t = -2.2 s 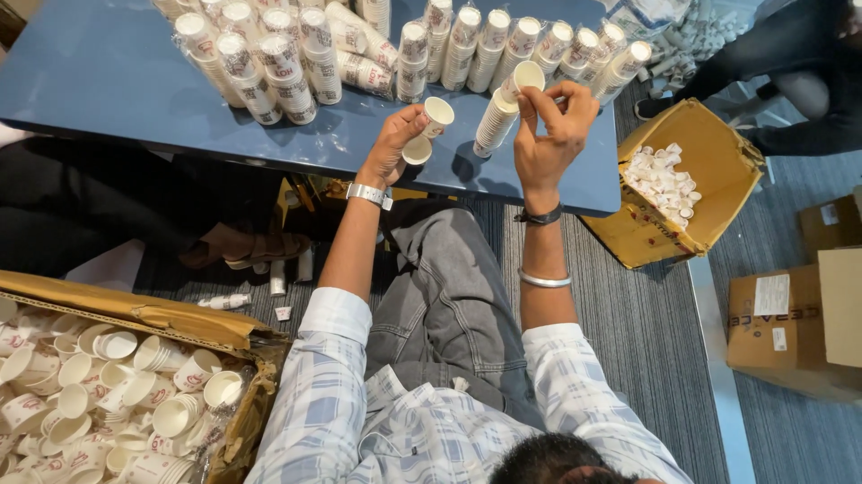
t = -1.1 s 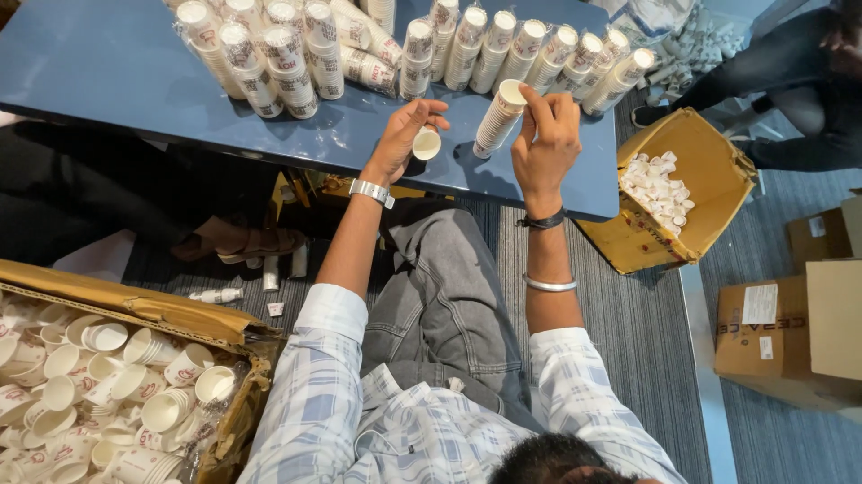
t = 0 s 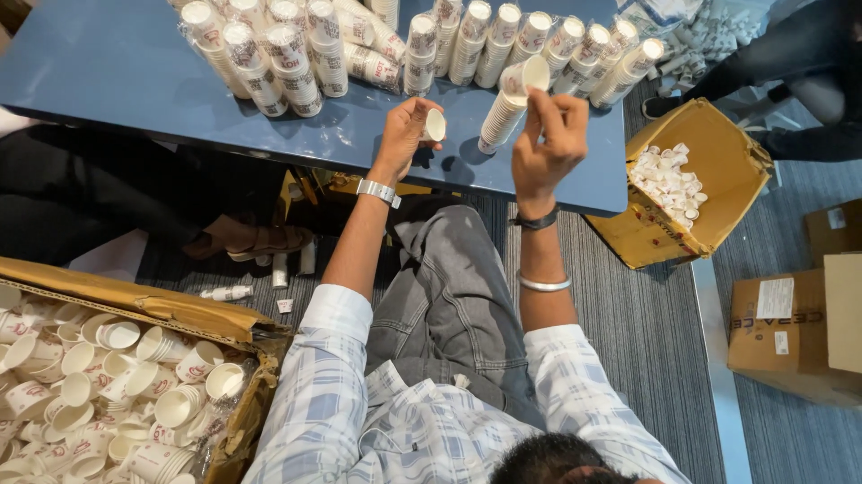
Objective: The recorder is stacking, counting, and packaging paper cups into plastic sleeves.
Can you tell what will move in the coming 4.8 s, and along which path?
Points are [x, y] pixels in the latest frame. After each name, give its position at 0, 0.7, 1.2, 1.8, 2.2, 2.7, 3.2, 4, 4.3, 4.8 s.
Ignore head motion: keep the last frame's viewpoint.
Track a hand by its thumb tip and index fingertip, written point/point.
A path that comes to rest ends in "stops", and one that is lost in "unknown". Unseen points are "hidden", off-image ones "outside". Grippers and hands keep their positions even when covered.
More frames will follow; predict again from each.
tall stack of white paper cups: [502, 116] [502, 116] [502, 116] [494, 152] [503, 172] [422, 211] [440, 235] [485, 221] [586, 200] [572, 160]
clear plastic sleeve: hidden hidden hidden hidden hidden hidden hidden hidden [434, 188] [498, 169]
white paper cup: [532, 74] [517, 92] hidden hidden hidden hidden hidden hidden hidden hidden
white paper cup: [432, 126] [435, 129] [504, 82] hidden hidden hidden hidden hidden hidden hidden
left hand: [421, 101]/[440, 114] [417, 108]/[440, 120] [471, 161]/[459, 116] [464, 154]/[470, 127] [475, 159]/[481, 107] [347, 152]/[341, 120] unknown
right hand: [529, 102]/[529, 89] [441, 145]/[441, 140] [521, 90]/[517, 87] [528, 157]/[534, 140] [527, 208]/[507, 147] [461, 213]/[446, 171] [487, 233]/[469, 176] [521, 226]/[507, 179] [600, 259]/[602, 174] [558, 174]/[565, 139]

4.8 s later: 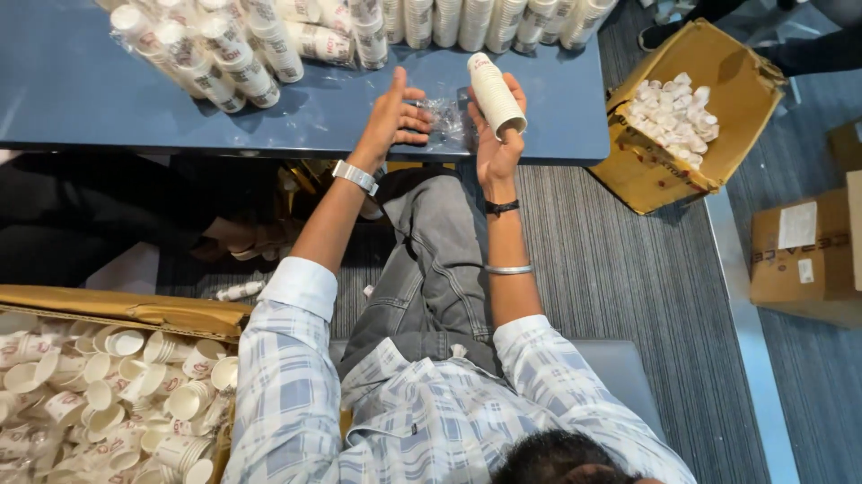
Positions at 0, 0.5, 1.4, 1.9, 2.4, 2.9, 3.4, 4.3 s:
tall stack of white paper cups: [496, 95] [501, 98] [507, 99] [509, 97] [508, 94] [510, 97] [562, 146] [553, 170]
clear plastic sleeve: [443, 120] [435, 129] [439, 128] [435, 127] [437, 128] [432, 125] [436, 127] [409, 115]
left hand: [410, 80]/[427, 95] [398, 105]/[399, 107] [420, 124]/[411, 130] [412, 116]/[394, 113] [416, 117]/[394, 89] [395, 102]/[390, 99] [364, 113]/[380, 104] [454, 147]/[453, 141]
right hand: [500, 115]/[505, 75] [503, 120]/[515, 79] [508, 116]/[519, 83] [512, 116]/[522, 78] [514, 111]/[520, 76] [530, 112]/[524, 82] [591, 173]/[577, 128] [591, 203]/[563, 147]

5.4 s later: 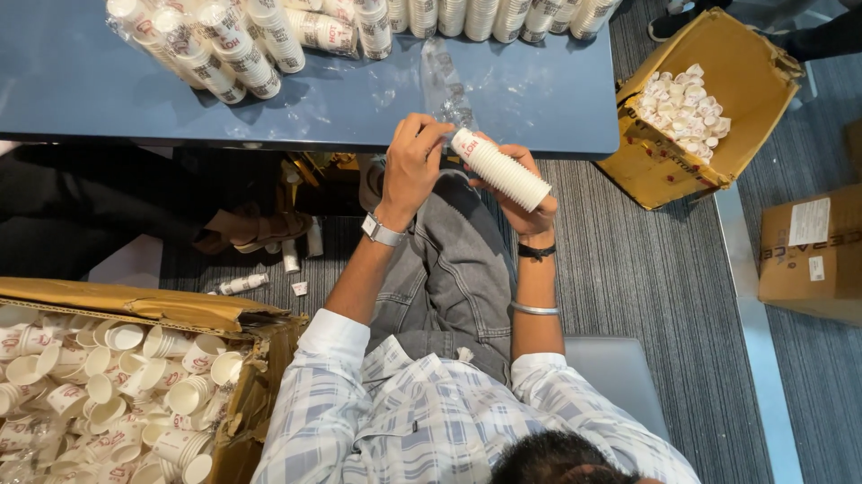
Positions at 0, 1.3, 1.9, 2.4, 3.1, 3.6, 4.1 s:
tall stack of white paper cups: [501, 169] [471, 140] [497, 129] [483, 126] [463, 155] [472, 173] [461, 102]
clear plastic sleeve: [446, 87] [448, 117] [501, 136] [488, 114] [464, 151] [472, 176] [461, 102]
left hand: [442, 140]/[448, 128] [504, 173]/[503, 169] [511, 197]/[492, 140] [485, 163]/[470, 126] [469, 178]/[473, 126] [463, 151]/[463, 136] [432, 99]/[464, 125]
right hand: [540, 195]/[501, 149] [490, 163]/[498, 138] [520, 150]/[531, 133] [552, 93]/[566, 53] [472, 146]/[487, 129] [490, 150]/[480, 125] [455, 124]/[475, 94]

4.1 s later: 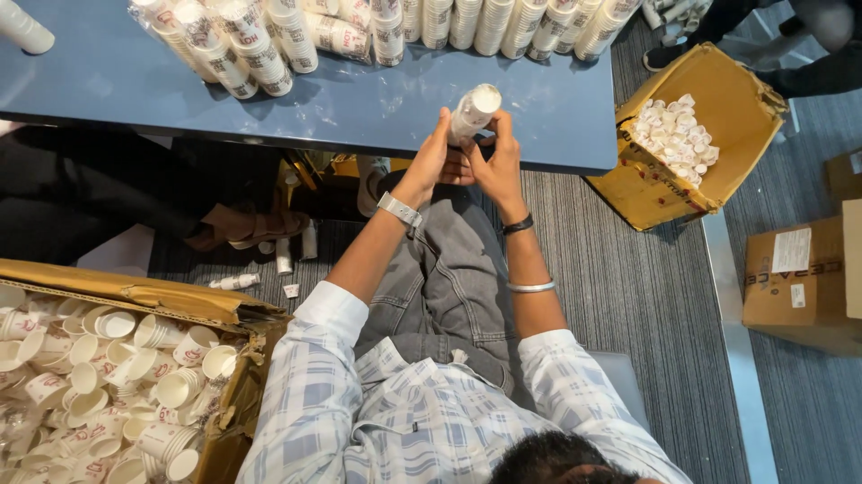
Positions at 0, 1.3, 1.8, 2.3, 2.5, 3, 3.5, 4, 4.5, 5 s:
tall stack of white paper cups: [471, 116] [430, 34] [402, 11] stops
clear plastic sleeve: [471, 116] [430, 34] [402, 11] stops
left hand: [442, 112]/[471, 139] [418, 88]/[391, 47] [358, 98]/[346, 79] unknown
right hand: [464, 137]/[484, 108] [420, 60]/[442, 44] [412, 106]/[426, 86] [407, 139]/[418, 119] [390, 139]/[402, 118] [396, 137]/[406, 117] [392, 135]/[401, 116] [389, 130]/[398, 110] [389, 127]/[399, 108] [394, 120]/[401, 99]

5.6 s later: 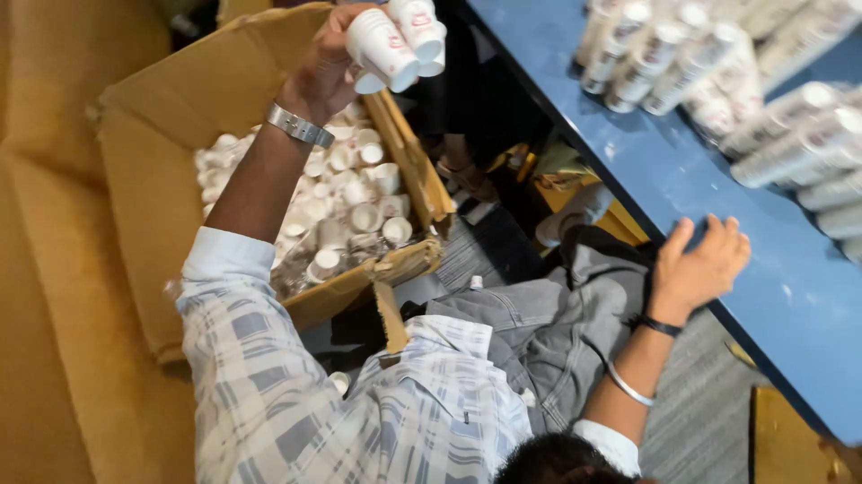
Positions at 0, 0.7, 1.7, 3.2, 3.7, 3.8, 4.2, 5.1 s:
bunch of printed paper cups: [396, 44] [771, 216] [777, 228] [786, 221] [789, 228] [791, 226] [792, 220] [800, 215]
white paper cup: hidden [770, 248] hidden [803, 292] stops
white paper cup: hidden hidden hidden hidden [798, 256] [800, 254] [820, 292] hidden
left hand: [379, 48]/[398, 36] [756, 229]/[753, 220] [752, 269]/[782, 241] [768, 262]/[789, 225] [765, 268]/[794, 240] [766, 266]/[795, 239] [771, 264]/[794, 230] [776, 254]/[787, 240]
right hand: [686, 231]/[709, 225] [738, 257]/[769, 244] [777, 274]/[779, 271] [829, 314]/[835, 312] [796, 270]/[808, 268] [797, 267]/[804, 268] [833, 314]/[837, 307] [828, 315]/[831, 297]

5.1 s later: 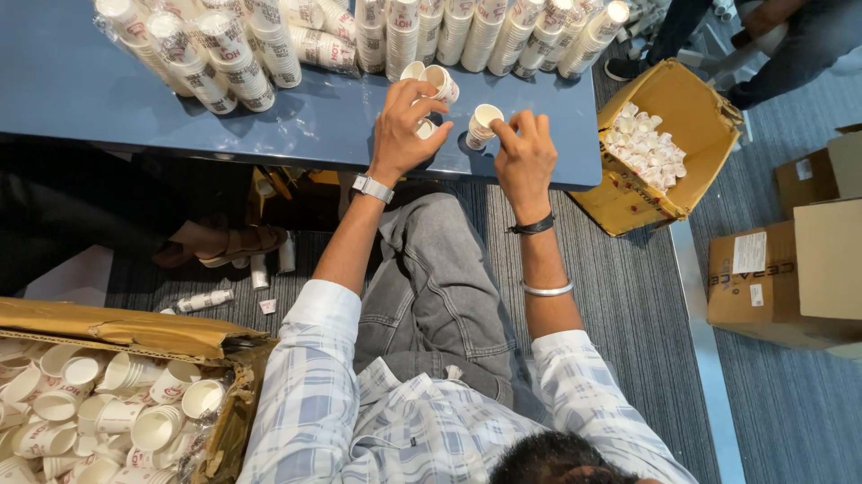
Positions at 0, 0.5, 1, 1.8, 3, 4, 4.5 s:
bunch of printed paper cups: [428, 91] [434, 94] [425, 100] [425, 102] [423, 105] [412, 104] [406, 103]
white paper cup: hidden hidden [446, 97] [476, 122] hidden hidden hidden
white paper cup: hidden hidden hidden hidden [443, 109] [477, 117] hidden
white paper cup: hidden hidden hidden hidden hidden [423, 128] [485, 107]
left hand: [448, 126]/[441, 113] [445, 132]/[439, 124] [443, 122]/[432, 86] [444, 124]/[433, 93] [439, 128]/[435, 97] [422, 103]/[413, 108] [412, 95]/[410, 97]
right hand: [507, 132]/[496, 122] [463, 117]/[451, 93] [448, 117]/[453, 109] [485, 132]/[483, 129] [451, 125]/[450, 112] [430, 140]/[429, 131] [510, 121]/[500, 105]

